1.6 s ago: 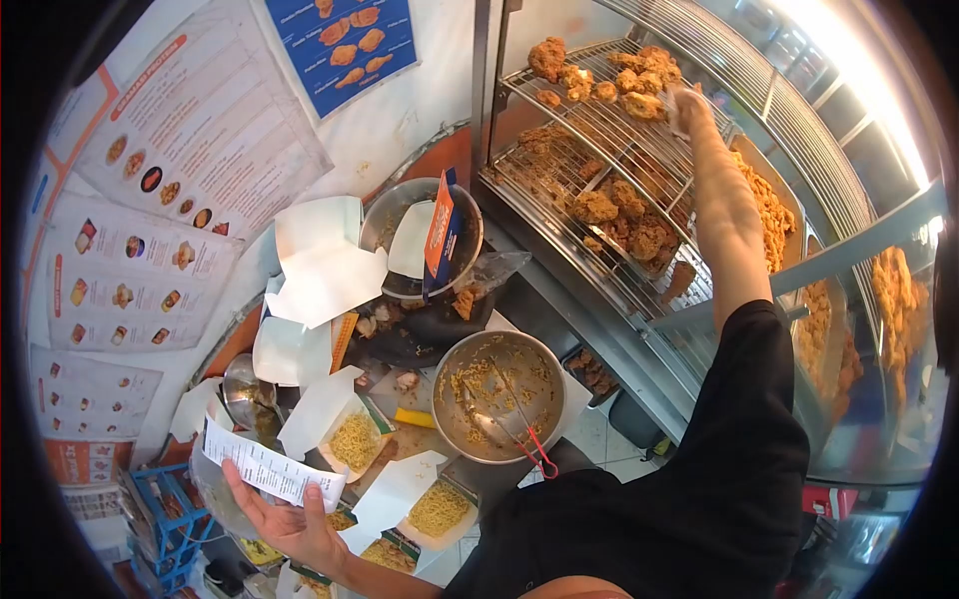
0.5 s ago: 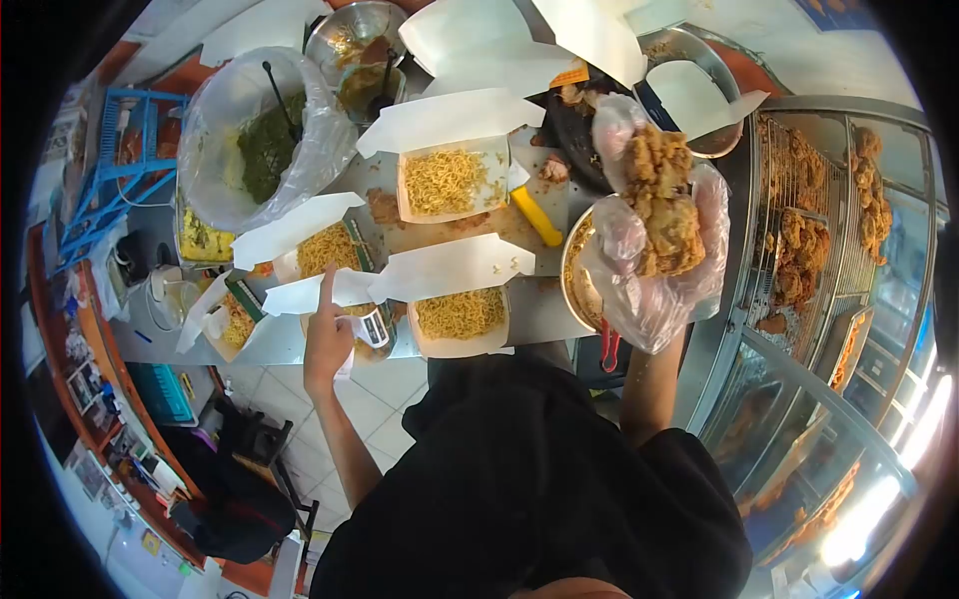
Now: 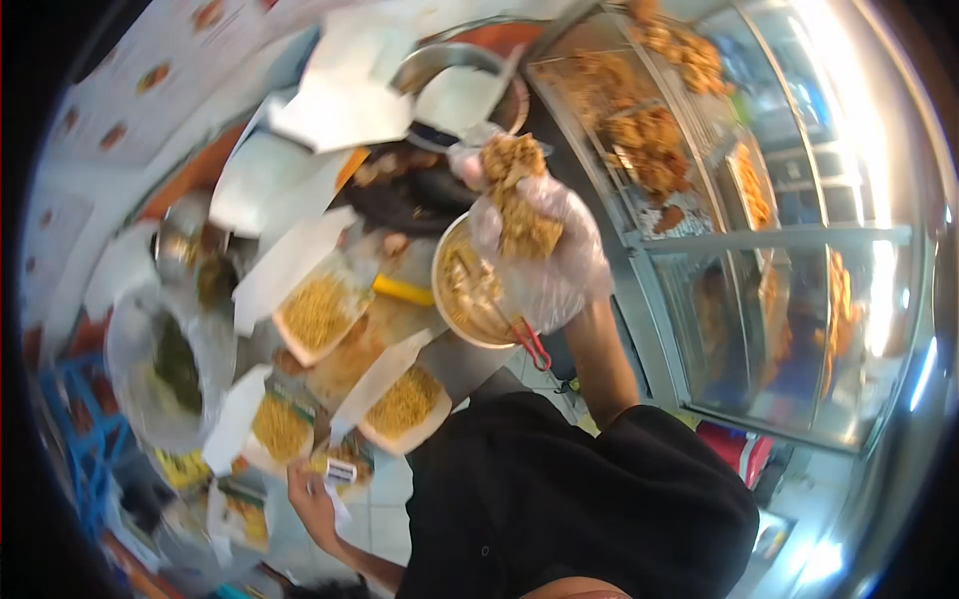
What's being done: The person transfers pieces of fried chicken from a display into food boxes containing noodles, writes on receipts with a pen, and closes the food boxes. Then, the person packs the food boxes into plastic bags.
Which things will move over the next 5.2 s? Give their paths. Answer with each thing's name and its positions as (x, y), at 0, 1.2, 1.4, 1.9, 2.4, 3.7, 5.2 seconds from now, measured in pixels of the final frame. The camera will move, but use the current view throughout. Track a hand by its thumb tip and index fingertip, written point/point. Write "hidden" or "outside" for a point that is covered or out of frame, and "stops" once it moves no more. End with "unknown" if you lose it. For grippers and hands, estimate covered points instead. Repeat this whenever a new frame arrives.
white paper receipt: (339, 479) (356, 475) (336, 467) (352, 480) (349, 477) (351, 475) (264, 460)
large fried chicken piece: hidden hidden (743, 73) (684, 184) (764, 127) hidden hidden
fried chicken piece: hidden hidden hidden hidden hidden (671, 120) (288, 423)
left hand: (314, 480)/(306, 459) (343, 488)/(321, 469) (330, 482)/(308, 464) (342, 491)/(326, 470) (339, 491)/(323, 470) (334, 488)/(318, 472) (245, 461)/(220, 440)
right hand: (549, 184)/(505, 145) (739, 59)/(735, 53) (743, 76)/(741, 65) (634, 184)/(617, 171) (743, 111)/(747, 115) (723, 109)/(692, 98) (510, 361)/(478, 333)

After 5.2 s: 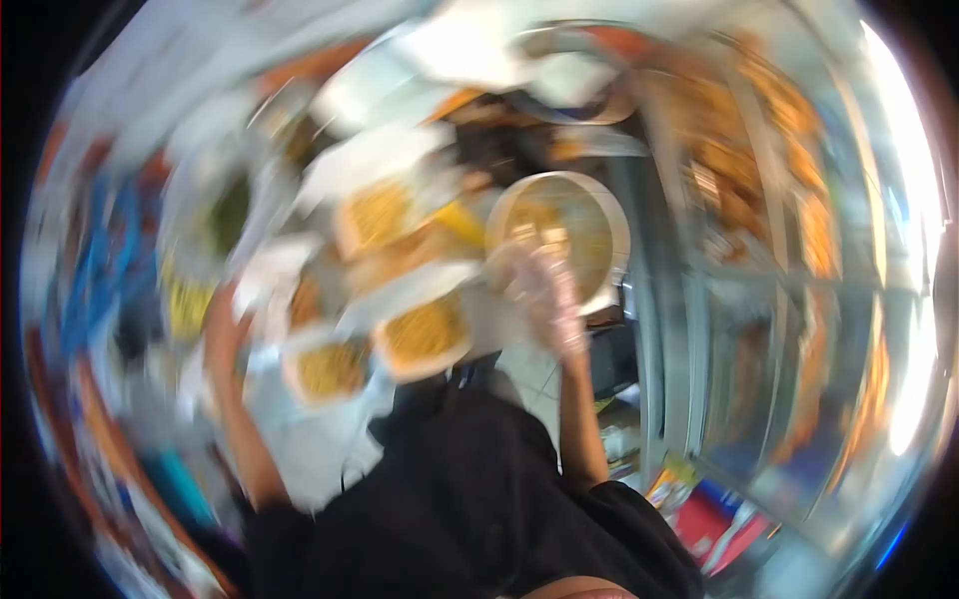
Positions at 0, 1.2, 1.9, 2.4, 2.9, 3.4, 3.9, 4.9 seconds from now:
white paper receipt: (270, 311) hidden hidden (281, 291) stops
white paper receipt: hidden (799, 480) (819, 498) (740, 436) (574, 204) (578, 157) (568, 356) (233, 453)
crushed fried chicken piece: hidden hidden hidden hidden hidden hidden (771, 120) (431, 314)
left hand: (252, 304)/(239, 275) (800, 511)/(828, 490) (792, 511)/(831, 488) (707, 464)/(744, 432) (572, 250)/(559, 190) (575, 203)/(568, 155) (558, 397)/(559, 353) (258, 474)/(196, 448)
right hand: (541, 287)/(521, 256) (796, 511)/(796, 498) (813, 438)/(812, 433) (819, 355)/(827, 338) (757, 59)/(769, 63) (751, 69)/(758, 72) (782, 115)/(780, 118) (385, 357)/(387, 341)

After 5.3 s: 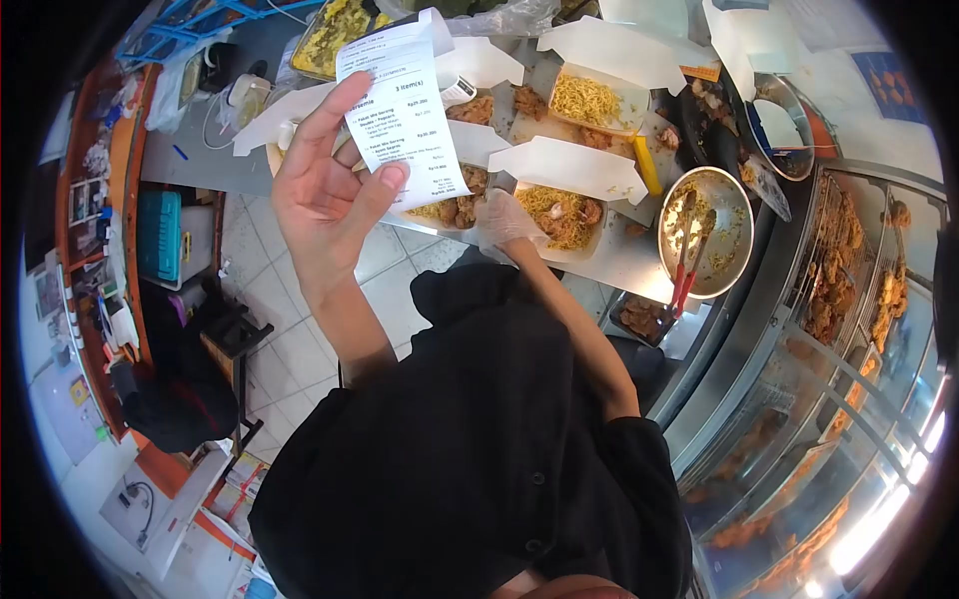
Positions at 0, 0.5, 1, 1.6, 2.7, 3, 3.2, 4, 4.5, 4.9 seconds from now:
white paper receipt: (400, 117) (497, 111) (786, 446) (768, 553) (823, 511) (817, 488) (815, 481) (813, 489) (817, 492) (822, 470)
sliding glass display door: hidden hidden (788, 505) (803, 491) (816, 447) (816, 447) (816, 447) (840, 456) (851, 440) (868, 453)
left hand: (404, 169)/(357, 84) (483, 146)/(465, 56) (774, 458)/(807, 429) (751, 557)/(790, 546) (799, 514)/(836, 505) (790, 495)/(831, 481) (788, 489)/(832, 469) (789, 501)/(837, 476) (795, 501)/(838, 479) (801, 482)/(847, 455)
right hand: (483, 213)/(488, 213) (503, 220)/(502, 214) (719, 561)/(697, 578) (728, 560)/(710, 577) (722, 532)/(723, 555) (749, 519)/(748, 545) (756, 516)/(757, 537) (789, 496)/(795, 508) (802, 479)/(816, 484) (781, 482)/(790, 482)

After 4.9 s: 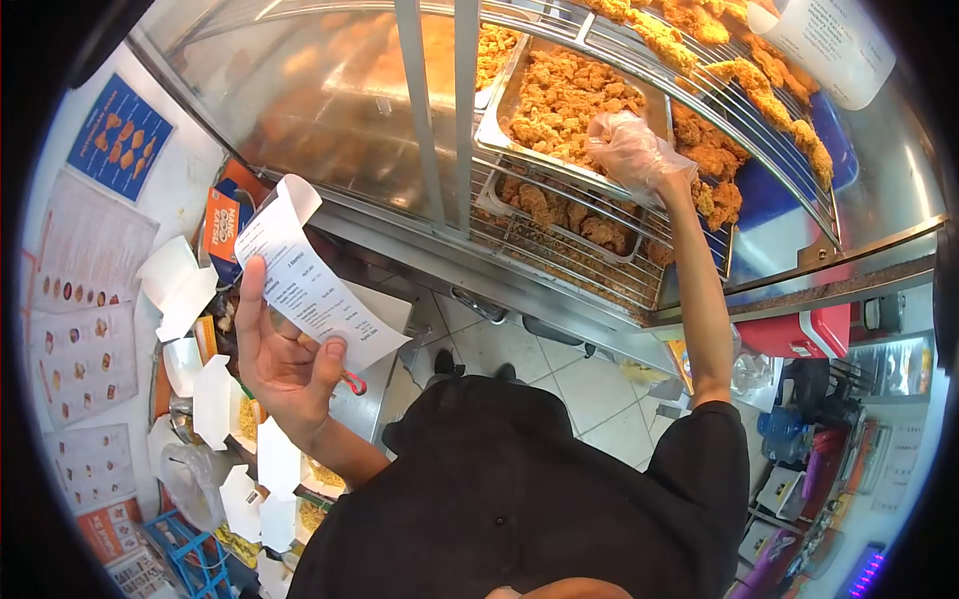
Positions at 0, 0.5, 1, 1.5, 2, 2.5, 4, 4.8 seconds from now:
white paper receipt: (312, 282) (291, 279) (290, 276) (277, 278) (278, 275) (276, 276) (319, 482) (281, 477)
handful of popcorn chicken: (602, 138) (592, 141) (535, 116) (562, 92) (587, 70) (584, 71) (496, 285) (215, 410)
left hand: (336, 342)/(249, 263) (314, 331)/(233, 263) (310, 326)/(232, 258) (298, 331)/(221, 270) (296, 325)/(223, 267) (294, 323)/(225, 267) (316, 490)/(306, 481) (267, 467)/(270, 466)
right hand: (585, 144)/(593, 114) (579, 141)/(599, 136) (523, 128)/(533, 98) (595, 38)/(596, 55) (575, 72)/(589, 75) (574, 81)/(591, 80) (511, 295)/(485, 255) (218, 416)/(216, 408)

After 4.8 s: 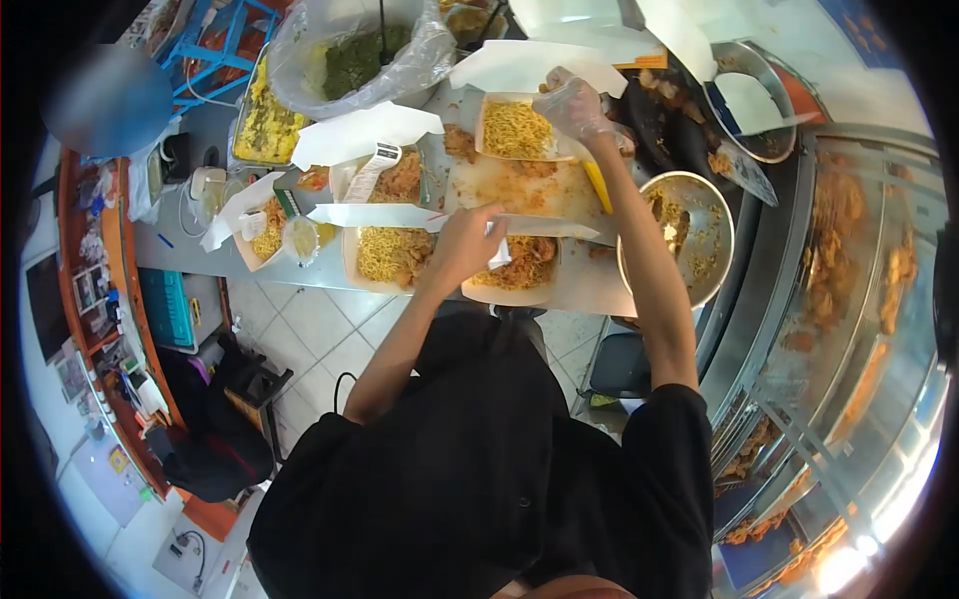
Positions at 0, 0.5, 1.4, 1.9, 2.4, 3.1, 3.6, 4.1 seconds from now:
white paper receipt: (498, 247) (432, 202) (417, 164) (418, 168) (391, 172) (368, 198) (383, 213) (355, 220)
handful of popcorn chicken: (551, 90) (598, 110) (613, 134) (614, 129) (592, 100) (535, 273) hidden hidden
left hand: (508, 223)/(502, 218) (395, 146)/(443, 157) (306, 147)/(385, 71) (319, 148)/(390, 74) (274, 180)/(365, 77) (254, 192)/(306, 121) (270, 206)/(331, 125) (253, 222)/(314, 132)
right hand: (542, 96)/(554, 91) (587, 91)/(601, 97) (610, 109)/(627, 115) (609, 107)/(627, 112) (596, 110)/(585, 94) (516, 276)/(530, 271) (495, 279)/(513, 254) (511, 257)/(536, 247)

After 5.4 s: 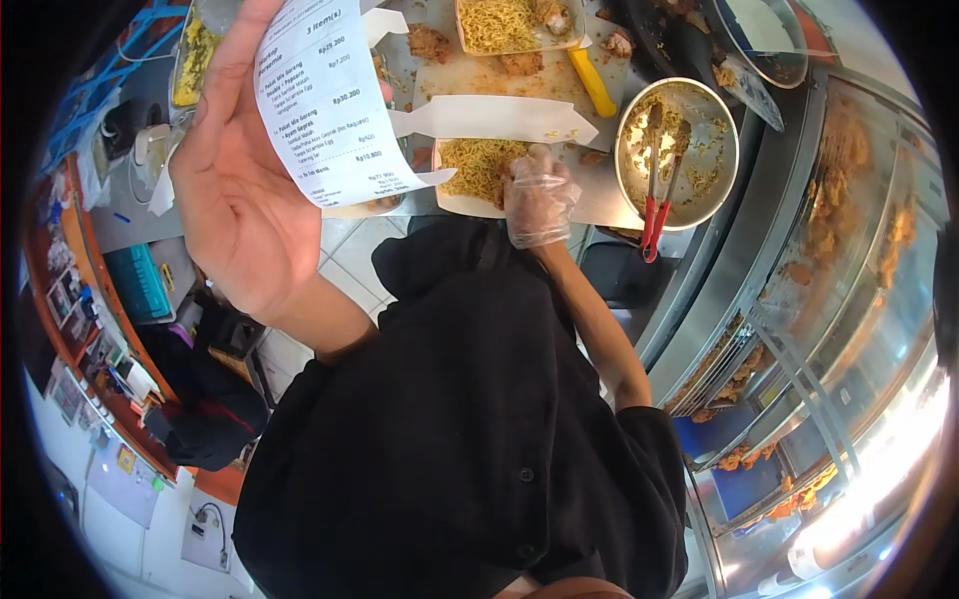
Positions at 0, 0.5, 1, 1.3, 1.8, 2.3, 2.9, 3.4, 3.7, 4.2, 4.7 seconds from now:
white paper receipt: (330, 102) (290, 105) (253, 99) (293, 96) (355, 93) (595, 142) (777, 365) (787, 377) (795, 376) (793, 379) (790, 383)
left hand: (180, 121)/outside (150, 150)/(255, 17) (133, 182)/outside (125, 171)/(215, 9) (191, 106)/outside (611, 119)/(595, 17) (802, 398)/(828, 335) (810, 400)/(833, 354) (818, 406)/(840, 355) (818, 403)/(837, 358) (816, 407)/(834, 361)
right hand: (513, 178)/(525, 169) (572, 34)/(600, 44) (537, 20)/(555, 19) (611, 9)/(616, 6) (562, 208)/(565, 205) (772, 466)/(768, 461) (803, 410)/(807, 406) (803, 401)/(807, 397) (797, 420)/(803, 411) (787, 430)/(791, 430) (778, 424)/(772, 429)

